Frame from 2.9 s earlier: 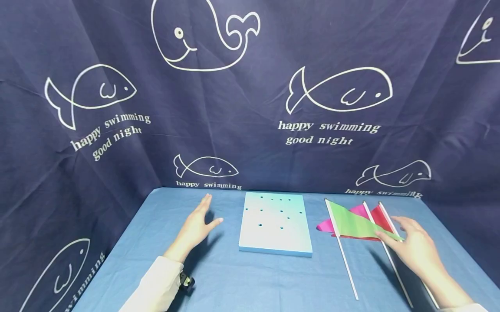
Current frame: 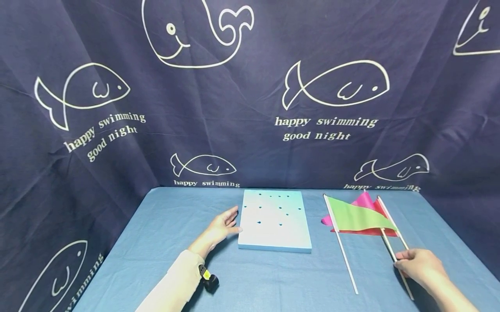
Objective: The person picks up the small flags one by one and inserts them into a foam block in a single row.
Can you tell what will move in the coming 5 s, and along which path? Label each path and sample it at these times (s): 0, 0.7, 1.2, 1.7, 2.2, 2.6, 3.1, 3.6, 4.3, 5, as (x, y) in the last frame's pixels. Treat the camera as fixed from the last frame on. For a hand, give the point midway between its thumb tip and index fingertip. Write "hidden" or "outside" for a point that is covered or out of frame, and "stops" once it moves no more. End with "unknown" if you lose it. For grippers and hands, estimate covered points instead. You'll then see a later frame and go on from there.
pink triangular flag on white stick: hidden (392, 200) (398, 202) (395, 197) (378, 178) (367, 171) (361, 166) (340, 159) (312, 153) (292, 152)

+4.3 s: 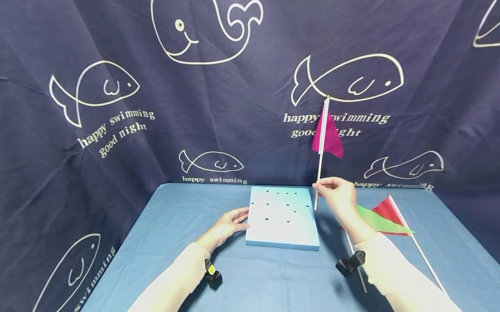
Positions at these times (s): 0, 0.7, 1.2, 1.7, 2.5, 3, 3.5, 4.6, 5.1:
pink triangular flag on white stick: (321, 151) (300, 150) (288, 149) (279, 151) (272, 153) (269, 157) stops
right hand: (322, 184) (301, 181) (290, 181) (281, 180) (274, 182) (271, 186) (271, 189) (271, 187) (273, 185)

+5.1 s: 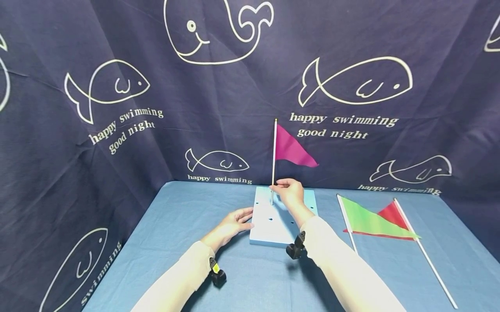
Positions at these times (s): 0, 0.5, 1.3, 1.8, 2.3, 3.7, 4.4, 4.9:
right hand: (279, 185) (282, 187) (296, 188) (303, 190) (311, 193) (339, 206) (352, 219) (356, 229)

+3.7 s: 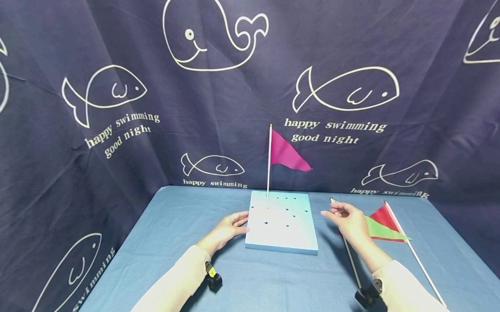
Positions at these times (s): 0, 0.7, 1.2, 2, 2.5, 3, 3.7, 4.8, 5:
green triangular flag on white stick: (345, 238) (345, 238) (345, 238) (345, 238) (345, 237) (343, 237) (346, 237) (350, 222) (351, 219)
right hand: (332, 209) (345, 221) (349, 231) (351, 246) (355, 252) (355, 253) (357, 250) (356, 241) (356, 238)

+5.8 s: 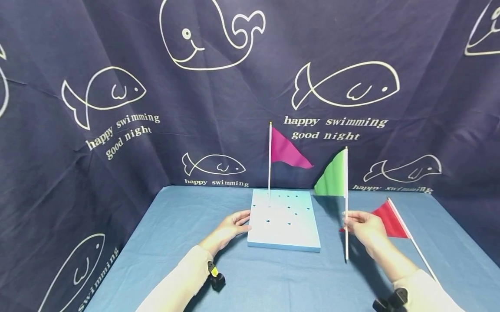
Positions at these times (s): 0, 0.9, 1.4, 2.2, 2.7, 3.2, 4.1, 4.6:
green triangular flag on white stick: (346, 198) (333, 179) (328, 175) (314, 167) (307, 161) (304, 162) (297, 163) (296, 166)
right hand: (349, 219) (332, 199) (327, 195) (315, 186) (307, 179) (304, 177) (298, 178) (297, 182)

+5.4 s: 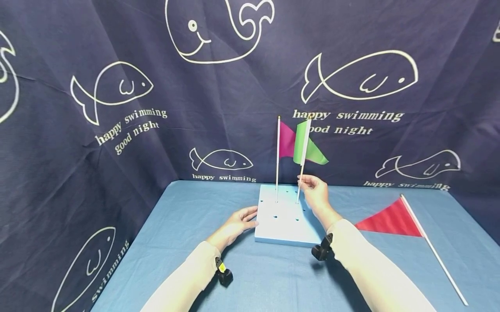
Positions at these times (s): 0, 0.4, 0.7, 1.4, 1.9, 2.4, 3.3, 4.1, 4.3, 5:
right hand: (304, 180) (308, 178) (312, 181) (322, 185) (327, 187) (336, 189) (351, 193) (368, 202) (370, 204) (393, 216)

